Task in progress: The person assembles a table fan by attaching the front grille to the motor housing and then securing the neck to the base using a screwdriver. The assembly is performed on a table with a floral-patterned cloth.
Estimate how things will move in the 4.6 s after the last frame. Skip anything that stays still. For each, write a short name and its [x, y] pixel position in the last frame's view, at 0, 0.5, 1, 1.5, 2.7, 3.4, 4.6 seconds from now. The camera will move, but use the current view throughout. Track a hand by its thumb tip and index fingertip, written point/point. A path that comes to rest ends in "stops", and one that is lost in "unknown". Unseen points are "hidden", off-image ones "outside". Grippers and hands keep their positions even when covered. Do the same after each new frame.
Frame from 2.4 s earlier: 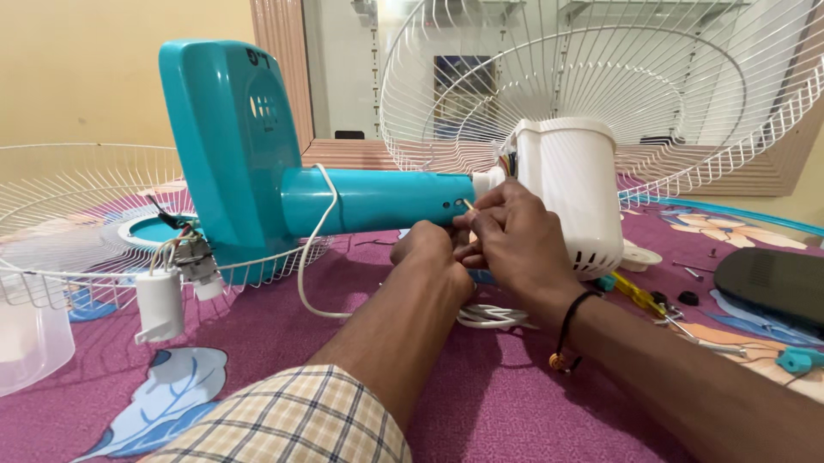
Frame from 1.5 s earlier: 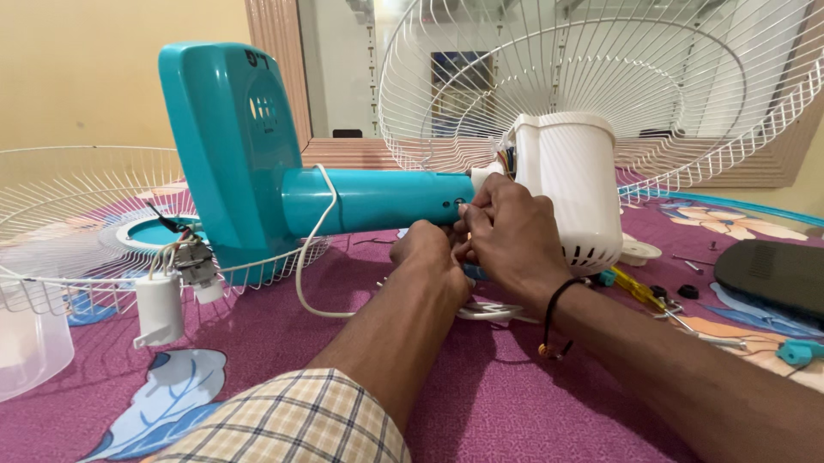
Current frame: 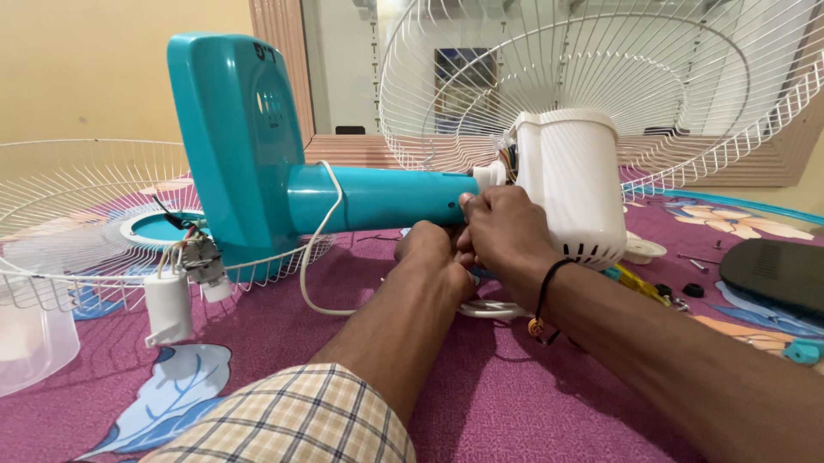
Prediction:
metal bolt: hidden hidden hidden hidden [467, 197] [482, 186] [616, 192]
left hand: [453, 224]/[460, 219] [455, 224]/[462, 219] [453, 226]/[461, 220] [454, 223]/[463, 218] [453, 216]/[469, 212] [383, 256]/[395, 243] [450, 246]/[453, 181]
right hand: [464, 196]/[463, 226] [461, 199]/[455, 225] [457, 206]/[456, 213] [454, 213]/[457, 223] [477, 187]/[474, 175] [499, 184]/[488, 179] [654, 175]/[615, 205]

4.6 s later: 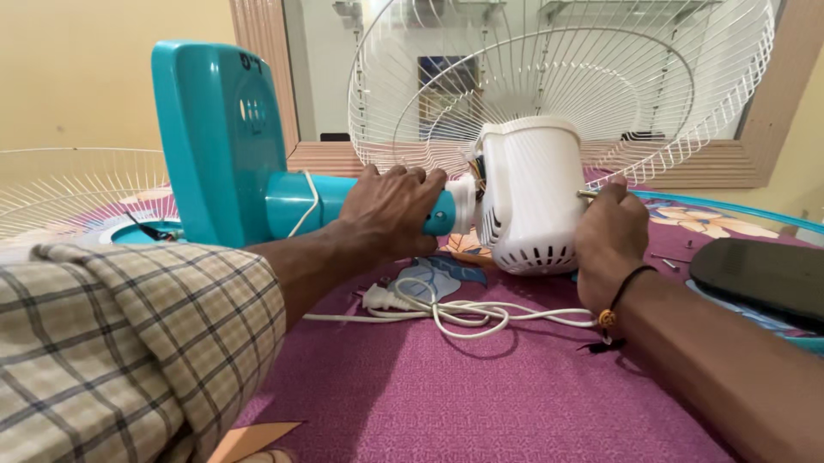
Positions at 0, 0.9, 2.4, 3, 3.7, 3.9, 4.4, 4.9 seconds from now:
metal bolt: [587, 194] hidden [468, 216] [472, 218] [463, 218] [458, 217] [452, 214] [451, 212]
left hand: [430, 250]/[432, 187] [429, 256]/[423, 215] [434, 249]/[436, 192] [445, 241]/[444, 181] [444, 241]/[448, 184] [445, 235]/[447, 182] [451, 234]/[449, 184] [453, 237]/[450, 186]
right hand: [622, 178]/[588, 206] [633, 170]/[608, 189] [485, 201]/[480, 227] [478, 226]/[467, 228] [484, 216]/[466, 227] [474, 220]/[462, 233] [452, 222]/[460, 226] [450, 217]/[458, 222]

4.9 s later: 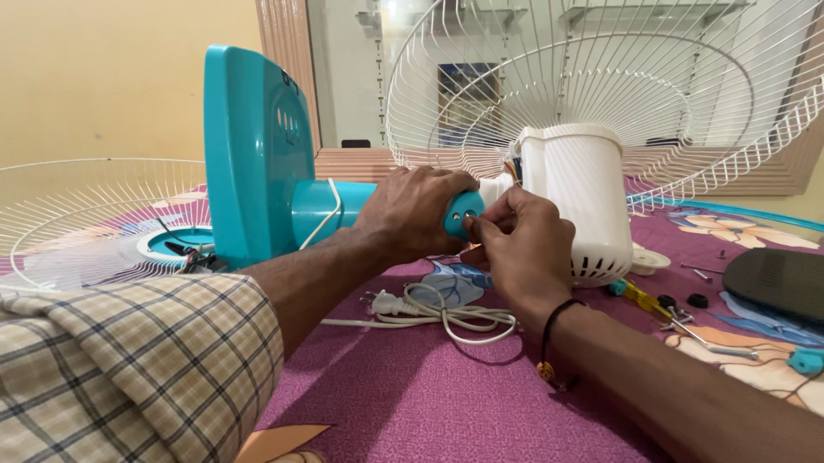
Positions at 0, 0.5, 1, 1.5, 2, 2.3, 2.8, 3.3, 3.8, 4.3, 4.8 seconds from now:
left hand: [472, 240]/[469, 189] [471, 235]/[473, 191] [470, 237]/[471, 188] [470, 236]/[471, 187] [472, 238]/[469, 192] [466, 242]/[467, 192] [466, 246]/[468, 191] [435, 208]/[428, 184] [409, 279]/[406, 265] [405, 280]/[398, 280] [413, 256]/[420, 265]
right hand: [470, 220]/[477, 225] [463, 220]/[479, 220] [478, 235]/[473, 216] [485, 247]/[483, 232] [482, 238]/[476, 218] [477, 255]/[475, 220] [488, 266]/[482, 266] [472, 245]/[458, 239] [473, 250]/[462, 245] [477, 248]/[473, 243] [478, 239]/[474, 240]

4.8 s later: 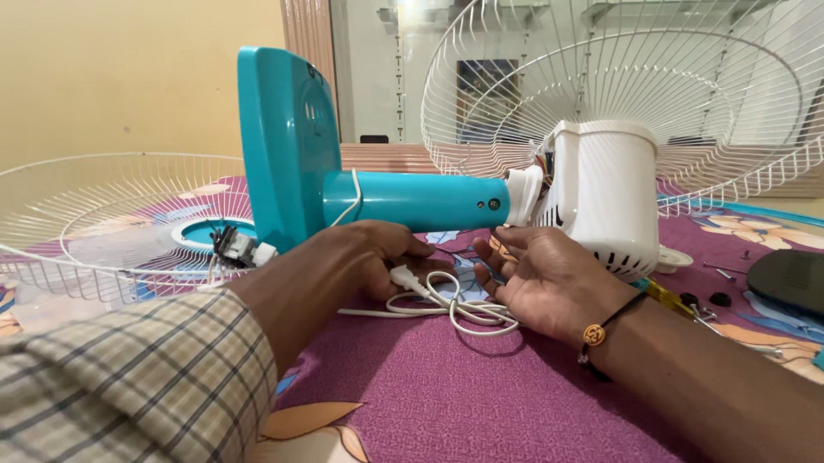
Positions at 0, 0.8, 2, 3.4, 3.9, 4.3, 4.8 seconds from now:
left hand: [432, 249]/[438, 258] [473, 197]/[470, 212] [485, 180]/[473, 182] [470, 244]/[479, 247] [470, 231]/[477, 232] [482, 221]/[486, 220] [482, 215]/[480, 208]
right hand: [498, 232]/[494, 233] [498, 224]/[491, 227] [493, 235]/[484, 229] [506, 220]/[498, 224] [504, 229]/[495, 230] [516, 197]/[506, 197] [523, 199]/[513, 199]

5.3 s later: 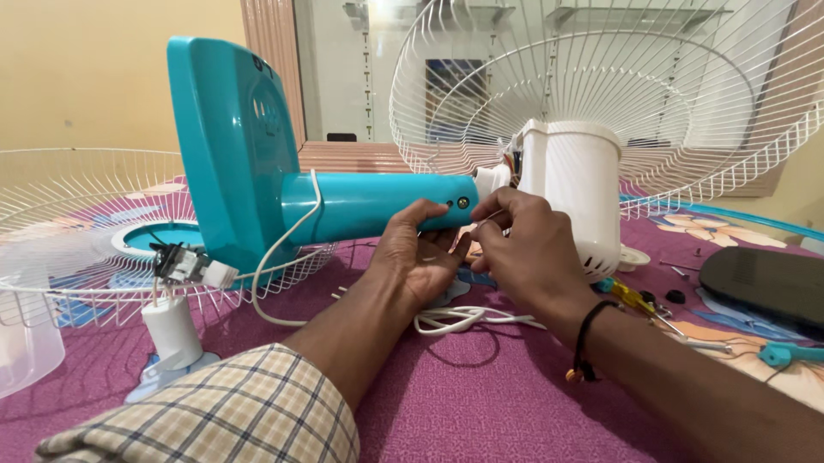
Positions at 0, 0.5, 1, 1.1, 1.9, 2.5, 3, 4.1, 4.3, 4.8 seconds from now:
teal table fan body with white motor housing: [380, 206] [378, 210] [370, 218] [371, 216] [369, 216] [362, 219] [359, 220] [367, 222] stops
yellow-handled screwdriver: [637, 301] [637, 301] [637, 301] [637, 301] [637, 301] [637, 301] [632, 307] [713, 325] [737, 292] [639, 203]
left hand: [444, 208]/[438, 208] [451, 199]/[461, 200] [447, 198]/[462, 210] [444, 198]/[459, 213] [438, 199]/[452, 219] [415, 193]/[432, 208] [417, 192]/[425, 208] [423, 195]/[430, 213] [428, 196]/[438, 211] [422, 190]/[434, 206]
right hand: [483, 226]/[476, 223] [469, 243]/[479, 194] [462, 260]/[474, 208] [461, 257]/[474, 207] [461, 254]/[473, 209] [648, 251]/[639, 246] [608, 281]/[601, 265] [670, 274]/[681, 288] [717, 238]/[722, 251] [660, 173]/[664, 182]

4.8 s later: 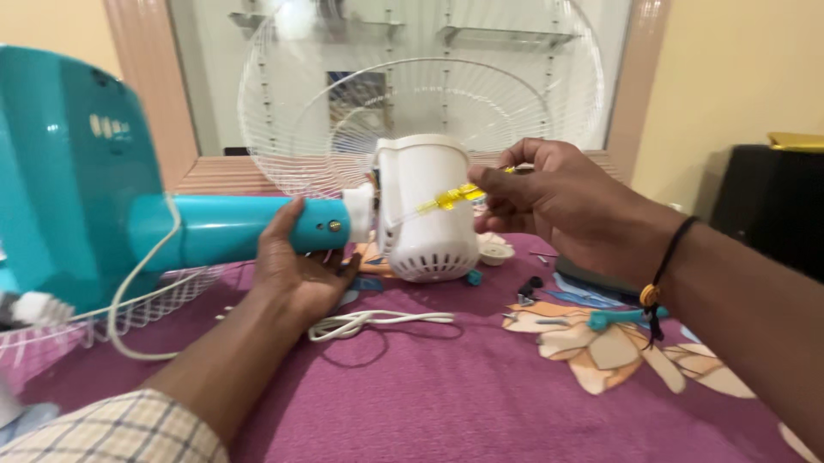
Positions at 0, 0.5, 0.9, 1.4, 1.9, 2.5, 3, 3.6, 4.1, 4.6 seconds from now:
yellow-handled screwdriver: [451, 198] [351, 222] [348, 245] [348, 258] [347, 256] [340, 252] [341, 259] [371, 206] [359, 241] [358, 242]
right hand: [485, 171]/[495, 179] [378, 227]/[397, 225] [367, 262]/[394, 272] [365, 272]/[392, 278] [365, 270]/[389, 278] [341, 264]/[362, 250] [359, 259]/[347, 271] [396, 224]/[396, 226] [375, 255]/[379, 241] [370, 252]/[380, 248]

